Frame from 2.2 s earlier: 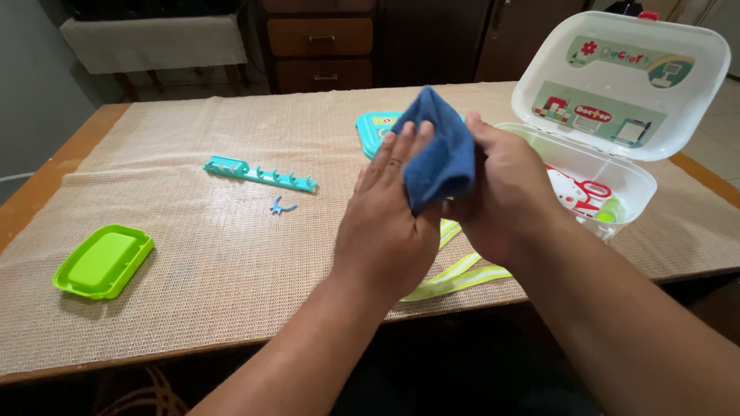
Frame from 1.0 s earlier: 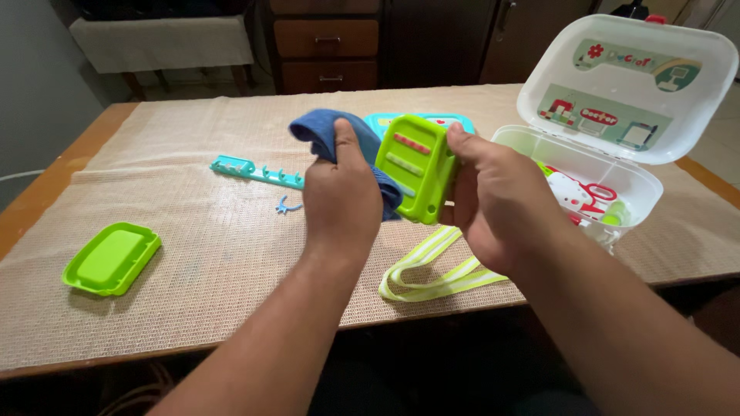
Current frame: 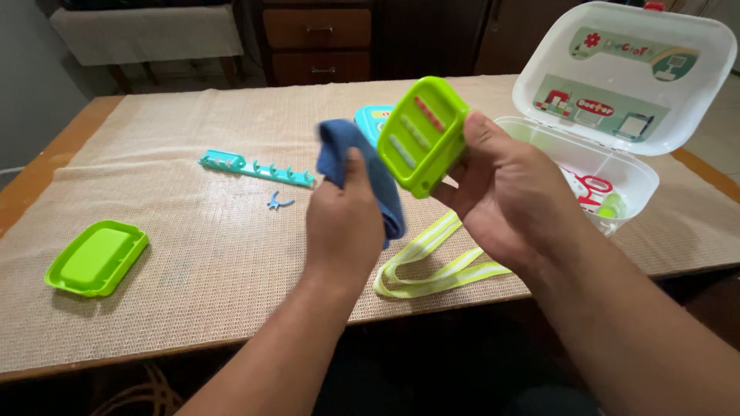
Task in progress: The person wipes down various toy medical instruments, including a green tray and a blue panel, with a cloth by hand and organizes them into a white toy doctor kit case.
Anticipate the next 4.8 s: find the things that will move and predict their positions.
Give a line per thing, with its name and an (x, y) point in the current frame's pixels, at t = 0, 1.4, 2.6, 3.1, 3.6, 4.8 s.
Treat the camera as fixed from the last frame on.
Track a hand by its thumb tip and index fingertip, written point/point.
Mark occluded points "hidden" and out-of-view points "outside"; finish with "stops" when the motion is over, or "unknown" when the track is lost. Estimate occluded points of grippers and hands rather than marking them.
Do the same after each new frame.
blue cloth: (365, 171) (366, 113) (368, 177) (408, 145) (372, 167) (364, 216)
green toy panel with three sticker strips: (423, 136) (420, 166) (435, 164) (449, 172) (444, 157) (616, 153)
left hand: (360, 149)/(378, 185) (378, 125)/(384, 139) (335, 128)/(373, 174) (433, 177)/(424, 154) (383, 173)/(377, 187) (549, 158)/(541, 146)
right hand: (475, 116)/(435, 113) (445, 139)/(413, 137) (465, 139)/(435, 146) (460, 151)/(429, 152) (484, 140)/(451, 140) (638, 133)/(624, 132)

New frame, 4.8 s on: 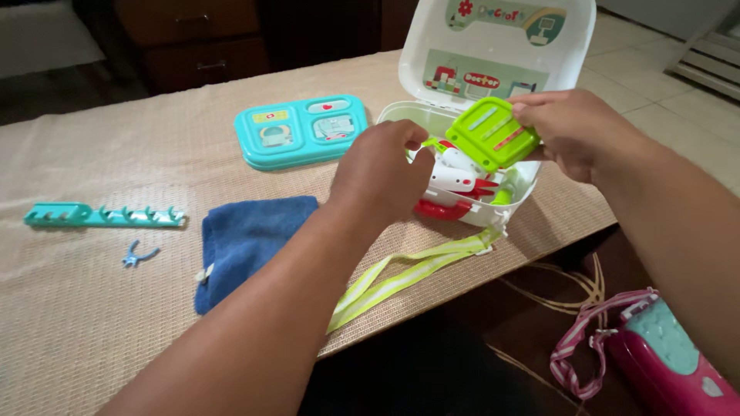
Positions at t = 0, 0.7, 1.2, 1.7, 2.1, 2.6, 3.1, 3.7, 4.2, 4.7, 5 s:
green toy panel with three sticker strips: (494, 134) (467, 157) (462, 154) (462, 154) (455, 173) stops
green toy tray with screen sticker: outside outside outside outside outside outside outside outside outside (185, 189) (295, 198)
left hand: (427, 153)/(419, 139) (426, 171)/(421, 159) (424, 173)/(428, 172) (422, 174)/(421, 158) (381, 171)/(368, 134) (143, 248)/(122, 231) (140, 271)/(113, 262) outside outside (99, 230)/(106, 207) (203, 197)/(224, 181)
right hand: (513, 108)/(502, 107) (487, 137)/(487, 134) (466, 169)/(471, 151) (469, 168)/(477, 151) (419, 151)/(426, 133) (244, 215)/(244, 196) (215, 278)/(218, 262) (219, 290)/(217, 272) (221, 290)/(220, 271) (233, 259)/(228, 246) (286, 204)/(269, 211)

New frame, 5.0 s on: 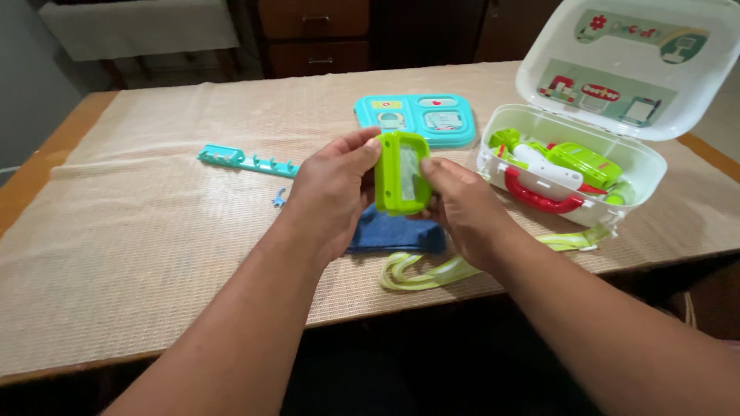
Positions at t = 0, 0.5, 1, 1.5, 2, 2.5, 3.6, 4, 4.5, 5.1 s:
blue cloth: (395, 233) (394, 218) (384, 198) (451, 157) (421, 140) (422, 134) (382, 120) (376, 168) (418, 108) (405, 212)
green toy tray with screen sticker: (402, 173) (427, 189) (427, 187) (446, 181) (435, 154) (441, 126) (424, 161) (423, 156) (427, 187) (445, 147)
left hand: (376, 142)/(386, 134) (382, 199)/(332, 189) (366, 173)/(350, 191) (451, 173)/(431, 138) (431, 153)/(398, 116) (442, 166)/(428, 128) (362, 111)/(373, 120) (372, 142)/(374, 168) (418, 131)/(413, 135) (393, 162)/(397, 196)
right hand: (427, 164)/(406, 169) (454, 175)/(450, 171) (467, 171)/(453, 168) (453, 182)/(442, 173) (447, 150)/(422, 138) (449, 129)/(420, 122) (441, 130)/(419, 133) (448, 123)/(425, 125) (430, 134)/(407, 140) (482, 122)/(468, 120)

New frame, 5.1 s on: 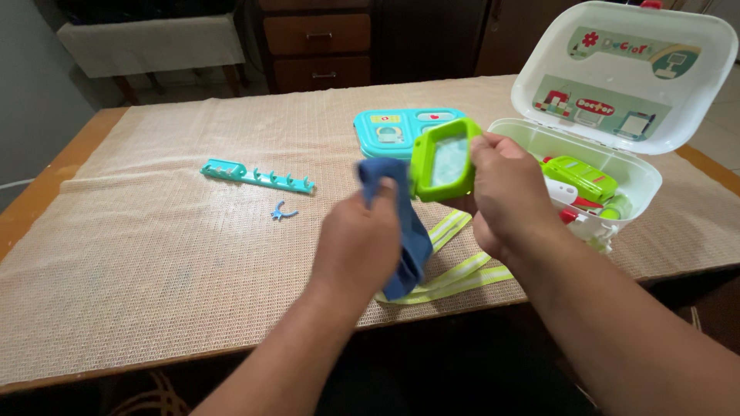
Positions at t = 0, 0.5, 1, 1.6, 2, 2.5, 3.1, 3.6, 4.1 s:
blue cloth: (402, 225) (379, 208) (388, 177) (366, 122) (394, 143) (373, 134) (424, 179) (426, 132) (429, 177)
green toy tray with screen sticker: (445, 161) (414, 164) (427, 162) (410, 172) (434, 148) (427, 155) (441, 156) (450, 177) (410, 129)
left hand: (391, 177)/(395, 210) (380, 163)/(381, 180) (413, 169)/(403, 200) (382, 138)/(384, 139) (417, 172)/(386, 128) (394, 146)/(403, 173) (418, 168)/(423, 206) (431, 157)/(402, 104) (436, 234)/(443, 176)
right hand: (477, 138)/(464, 135) (456, 141)/(447, 115) (456, 118)/(436, 142) (425, 154)/(407, 164) (452, 140)/(434, 144) (452, 142)/(439, 140) (461, 149)/(445, 148) (444, 146)/(420, 151) (442, 149)/(413, 148)

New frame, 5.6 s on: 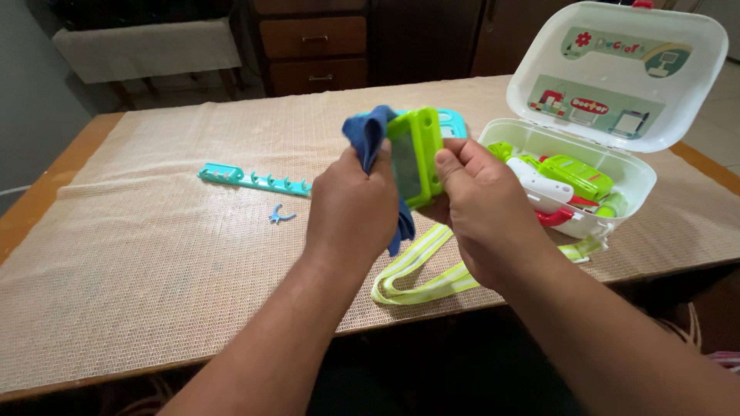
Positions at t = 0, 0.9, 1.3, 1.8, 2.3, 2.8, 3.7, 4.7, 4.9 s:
blue cloth: (373, 144) (431, 141) (402, 171) (369, 224) (338, 229) stops
green toy tray with screen sticker: (414, 158) (453, 116) (460, 157) (492, 169) (569, 144) (529, 145) (515, 155) (501, 152) (501, 152)
left hand: (384, 146)/(387, 176) (431, 178)/(423, 141) (387, 135)/(396, 185) (357, 185)/(343, 200) (490, 170)/(468, 140) (499, 181)/(480, 158) (500, 179)/(481, 155) (411, 156)/(400, 132) (321, 159)/(306, 147)
right hand: (440, 153)/(418, 150) (453, 139)/(439, 142) (485, 149)/(467, 146) (525, 156)/(505, 145) (610, 134)/(589, 128) (550, 124)/(541, 123) (515, 156)/(531, 136) (460, 134)/(457, 124) (397, 170)/(394, 160)

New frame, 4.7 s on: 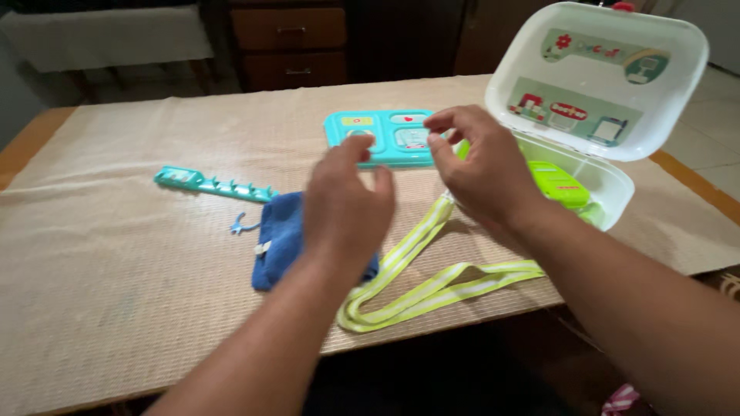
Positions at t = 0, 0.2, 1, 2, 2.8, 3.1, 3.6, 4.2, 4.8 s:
blue cloth: (283, 240) (283, 240) (283, 240) (283, 240) (283, 240) (332, 241) (334, 241) (328, 238) (321, 196)
long teal toy hook rack: (216, 185) (216, 185) (212, 190) (367, 205) (396, 234) (395, 238) (393, 240) (395, 237) (399, 217)
left hand: (380, 167)/(369, 139) (283, 169)/(268, 154) (206, 185)/(191, 177) (360, 198)/(357, 197) (306, 235)/(265, 242) (298, 239)/(271, 232) (307, 234)/(283, 232) (313, 219)/(297, 229) (331, 176)/(325, 172)
right hand: (433, 143)/(431, 131) (365, 181)/(363, 169) (307, 228)/(305, 215) (363, 178)/(359, 192) (379, 207)/(367, 217) (378, 217)/(370, 219) (378, 220)/(372, 222) (382, 218)/(375, 217) (374, 195)/(368, 199)

